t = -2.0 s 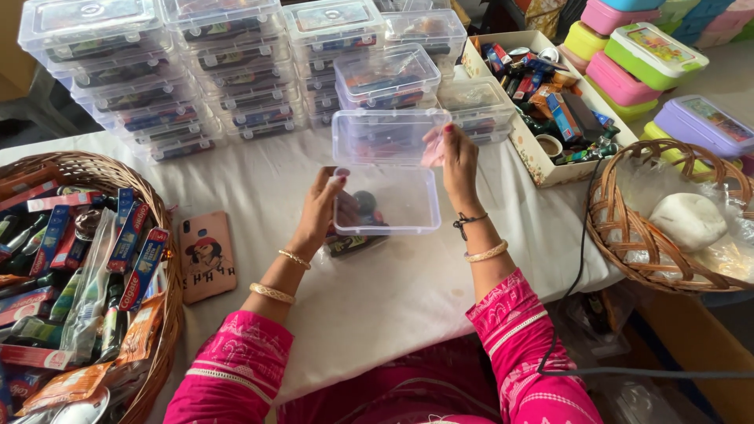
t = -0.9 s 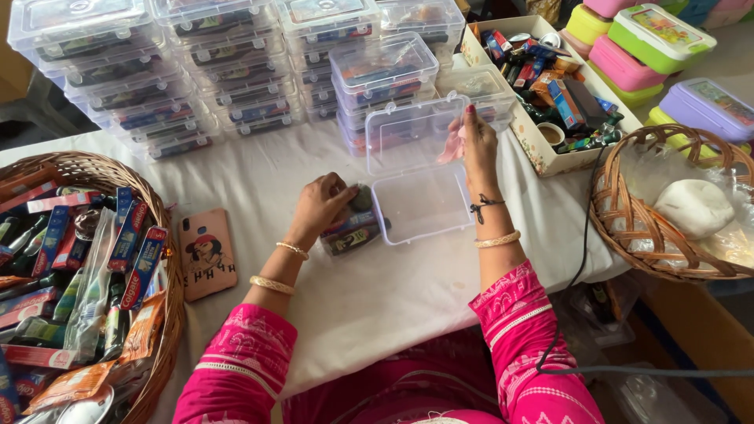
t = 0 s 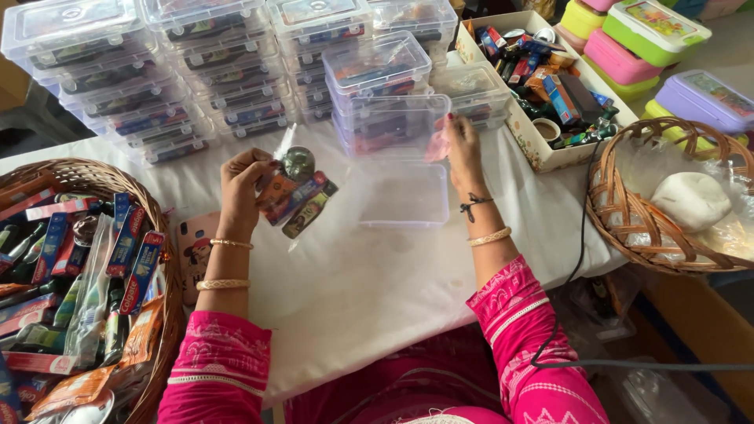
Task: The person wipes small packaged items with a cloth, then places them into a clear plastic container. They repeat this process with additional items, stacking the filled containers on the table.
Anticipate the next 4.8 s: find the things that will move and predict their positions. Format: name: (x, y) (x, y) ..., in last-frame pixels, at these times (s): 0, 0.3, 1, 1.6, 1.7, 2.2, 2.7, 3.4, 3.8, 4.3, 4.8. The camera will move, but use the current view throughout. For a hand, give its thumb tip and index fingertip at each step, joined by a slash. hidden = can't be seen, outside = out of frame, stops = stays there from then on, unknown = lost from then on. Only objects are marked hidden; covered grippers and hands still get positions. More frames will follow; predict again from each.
clear plastic container with hinged lid: (402, 172) (378, 184) (387, 187) (382, 182) (381, 182) (368, 181) stops
clear packet of small toiletries: (296, 193) (334, 206) (371, 202) (374, 204) (374, 204) (376, 204) (379, 208) (385, 209) (384, 208) (367, 210) (367, 210)
small pink cloth: (438, 143) (413, 158) (416, 163) (416, 158) (415, 158) (427, 186) (417, 192) hidden hidden hidden hidden
left hand: (268, 163)/(273, 165) (319, 170)/(324, 172) (375, 170)/(372, 169) (354, 206)/(344, 193) (355, 211)/(349, 194) (360, 211)/(356, 183) (372, 227)/(355, 196) (385, 226)/(385, 185) (386, 223)/(383, 185) (345, 231)/(352, 200) (340, 232)/(339, 202)
right hand: (451, 115)/(440, 123) (411, 139)/(403, 137) (408, 139)/(402, 141) (412, 140)/(410, 138) (412, 140)/(411, 138) (401, 159)/(414, 181) (391, 178)/(408, 187) (397, 194)/(398, 184) (396, 195)/(402, 183) (390, 197)/(404, 190) (388, 197)/(404, 191)

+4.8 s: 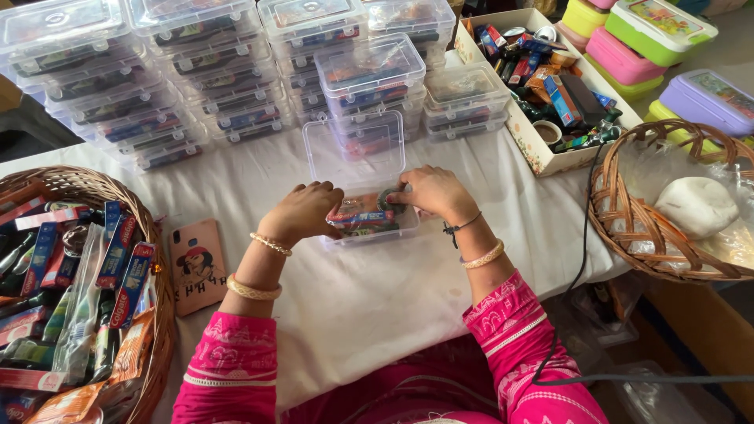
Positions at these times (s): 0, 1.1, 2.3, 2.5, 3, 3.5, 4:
clear plastic container with hinged lid: (363, 191) (363, 191) (363, 191) (363, 191) (363, 191) (358, 217) (359, 216)
small pink cloth: hidden hidden (433, 169) (434, 166) (448, 150) (369, 190) (380, 179)
left hand: (338, 236)/(337, 205) (325, 173)/(305, 189) (272, 135)/(301, 149) (268, 135)/(300, 148) (322, 155)/(333, 189) (343, 181)/(338, 186) (343, 176)/(337, 185)
right hand: (387, 200)/(403, 193) (391, 187)/(403, 189) (421, 130)/(429, 162) (429, 123)/(433, 157) (459, 107)/(442, 139) (358, 198)/(364, 184) (370, 187)/(377, 174)

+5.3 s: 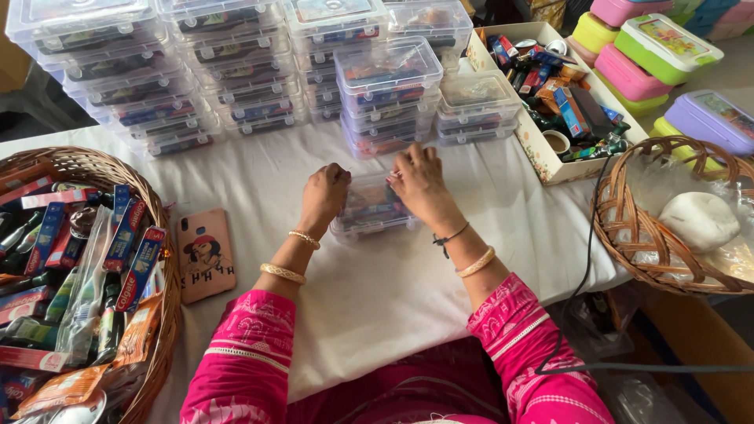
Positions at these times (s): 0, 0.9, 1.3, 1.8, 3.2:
small pink cloth: (395, 175) (396, 168) (408, 162) (405, 156) (405, 152)
left hand: (348, 175)/(347, 183) (345, 173)/(341, 179) (345, 170)/(341, 174) (364, 176)/(352, 169) (348, 171)/(342, 174)
right hand: (388, 181)/(397, 169) (388, 171)/(397, 163) (393, 168)/(402, 158) (392, 157)/(399, 156) (396, 155)/(399, 157)

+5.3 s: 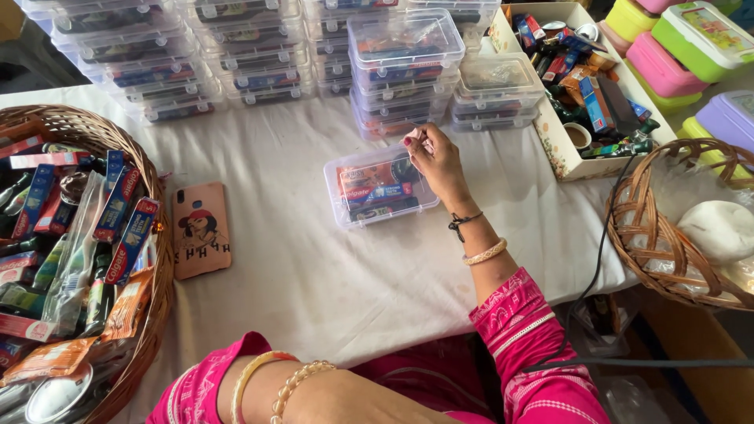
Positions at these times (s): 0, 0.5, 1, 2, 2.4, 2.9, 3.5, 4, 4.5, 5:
clear plastic container with hinged lid: (379, 187) (379, 187) (379, 187) (360, 169) (324, 125) (435, 56) (488, 41) (479, 54) stops
clear packet of small toiletries: (377, 190) (377, 190) (377, 190) (361, 176) (323, 131) (437, 58) hidden hidden hidden hidden
right hand: (405, 139)/(411, 143) (402, 140)/(409, 145) (400, 141)/(407, 148) (403, 129)/(403, 135) (391, 145)/(387, 140) (360, 191)/(370, 189) (350, 190)/(350, 178) (359, 195)/(358, 166) (372, 212)/(371, 184) (355, 193)/(355, 166)

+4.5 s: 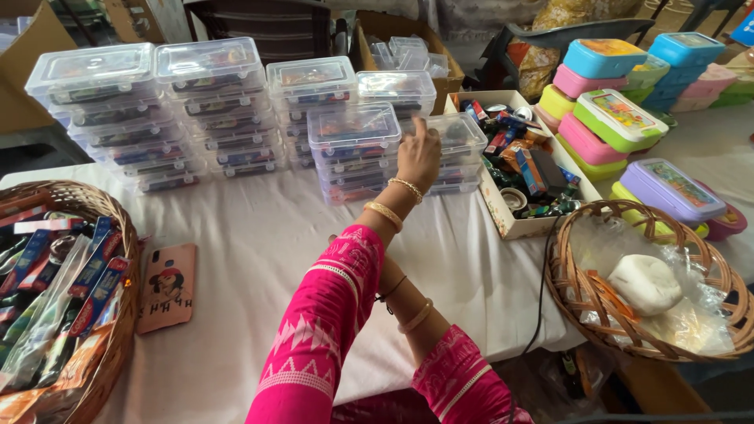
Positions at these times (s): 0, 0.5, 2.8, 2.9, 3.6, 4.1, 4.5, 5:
small pink cloth: hidden hidden hidden outside (393, 321) (404, 362) (474, 384) (547, 407)
left hand: (428, 155)/(424, 137) (429, 150)/(433, 147) (304, 245)/(299, 227) (304, 242)/(299, 225) (301, 234)/(297, 229) (334, 268)/(333, 254) (343, 262)/(340, 255) (336, 250)/(330, 251)
right hand: (353, 279)/(354, 252) (335, 261)/(337, 236) unknown

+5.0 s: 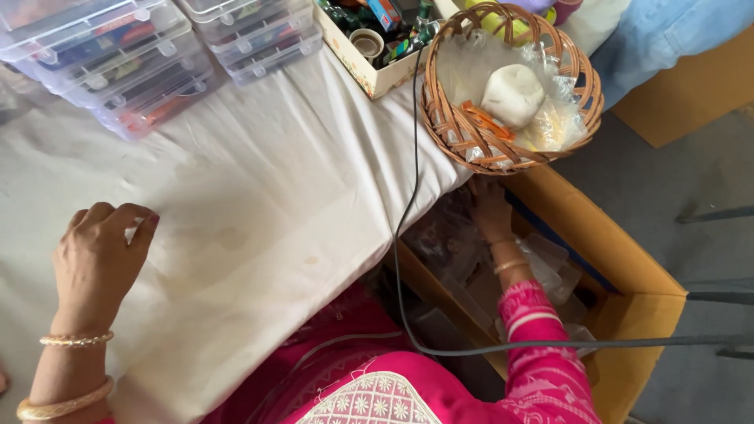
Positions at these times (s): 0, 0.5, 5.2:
small pink cloth: (439, 264) (487, 249) hidden
right hand: (466, 198)/(478, 174) (459, 228)/(462, 206) unknown

